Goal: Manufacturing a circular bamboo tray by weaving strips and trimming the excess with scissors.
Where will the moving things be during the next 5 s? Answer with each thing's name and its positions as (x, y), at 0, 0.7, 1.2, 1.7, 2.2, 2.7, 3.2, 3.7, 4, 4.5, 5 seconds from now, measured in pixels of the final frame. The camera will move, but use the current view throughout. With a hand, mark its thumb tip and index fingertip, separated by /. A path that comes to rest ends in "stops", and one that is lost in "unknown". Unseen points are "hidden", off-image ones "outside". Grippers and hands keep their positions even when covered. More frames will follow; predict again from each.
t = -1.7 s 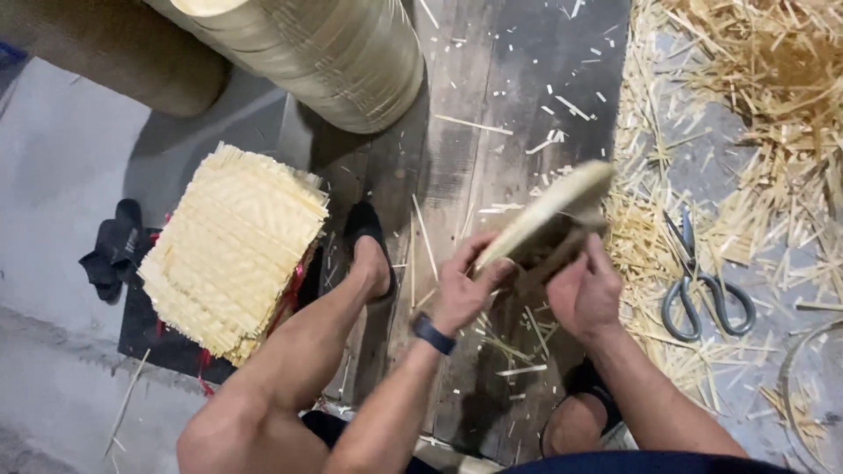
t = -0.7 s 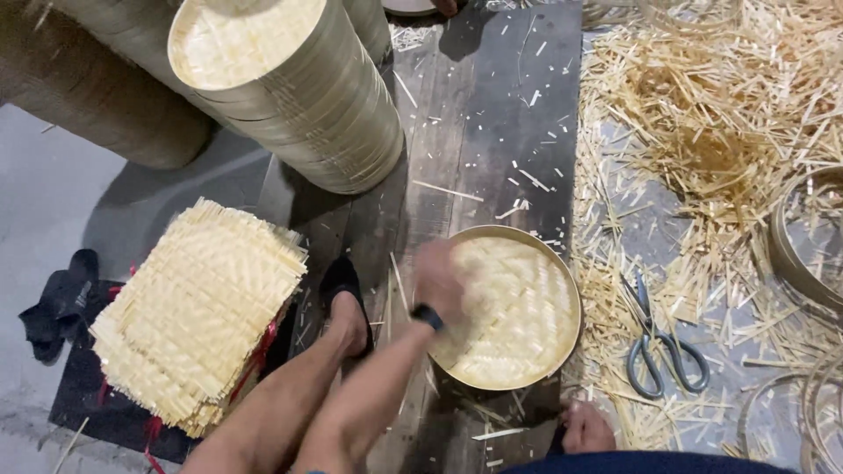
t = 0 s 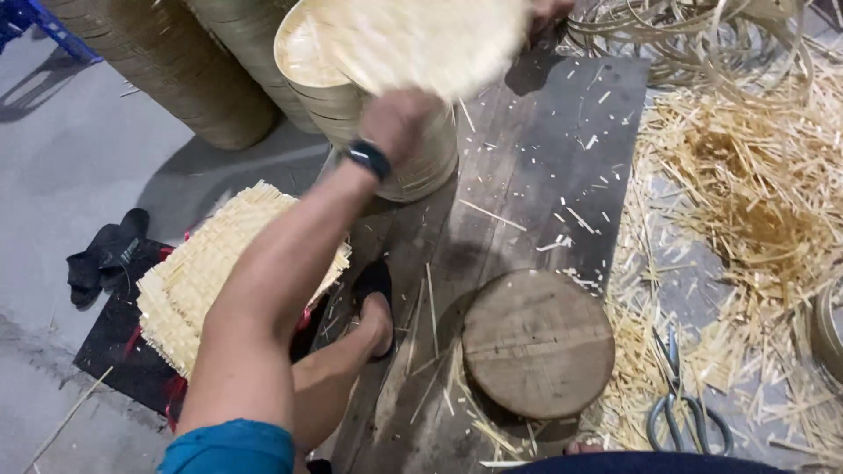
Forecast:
round woven bamboo tray: (421, 33) (347, 26) hidden hidden hidden hidden hidden hidden hidden hidden hidden
square woven bamboo mat: (237, 274) (237, 274) (246, 277) (255, 254) (474, 314) (565, 362) (559, 349) (572, 347) (559, 348) (543, 349) (565, 361)
left hand: (425, 102)/(439, 104) (363, 79)/(372, 74) (307, 319)/(274, 295) (270, 275)/(251, 272) (447, 383)/(476, 345) (490, 338)/(472, 313) (487, 333)/(474, 324) (514, 359)/(511, 355) (483, 333)/(469, 332) (463, 327)/(445, 306) (464, 313)/(438, 276)

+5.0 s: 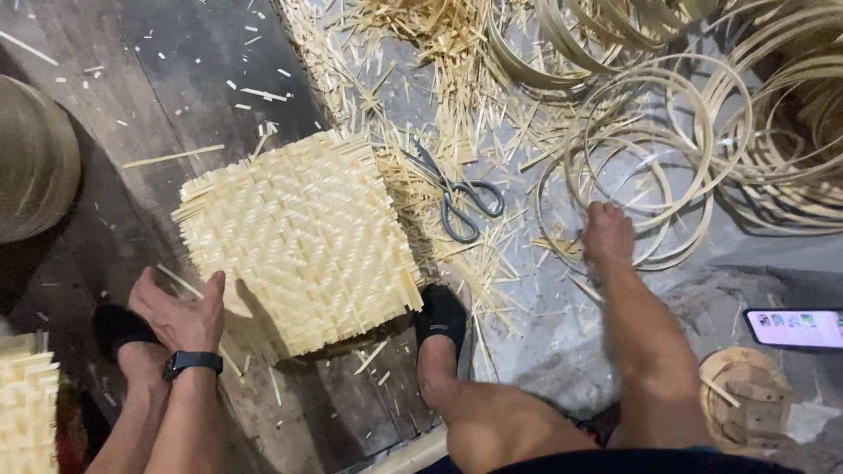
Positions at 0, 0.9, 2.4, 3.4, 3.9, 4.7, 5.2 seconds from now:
square woven bamboo mat: (300, 244) (300, 244) (300, 244) (300, 244) (300, 244) (307, 226) (329, 229)
thin bamboo hoop: (665, 137) (315, 234) (347, 241) (357, 244) (349, 239) (342, 230) (352, 235)
left hand: (219, 278)/(150, 270) (161, 259)/(197, 233) (268, 268)/(253, 249) (287, 281)/(279, 278) (277, 214)/(255, 193) (302, 157)/(304, 171) (307, 163)/(303, 171)
right hand: (595, 221)/(593, 214) (406, 155)/(387, 122) (418, 214)/(415, 196) (424, 212)/(431, 205) (350, 315)/(335, 259) (315, 151)/(337, 158) (364, 145)/(382, 165)

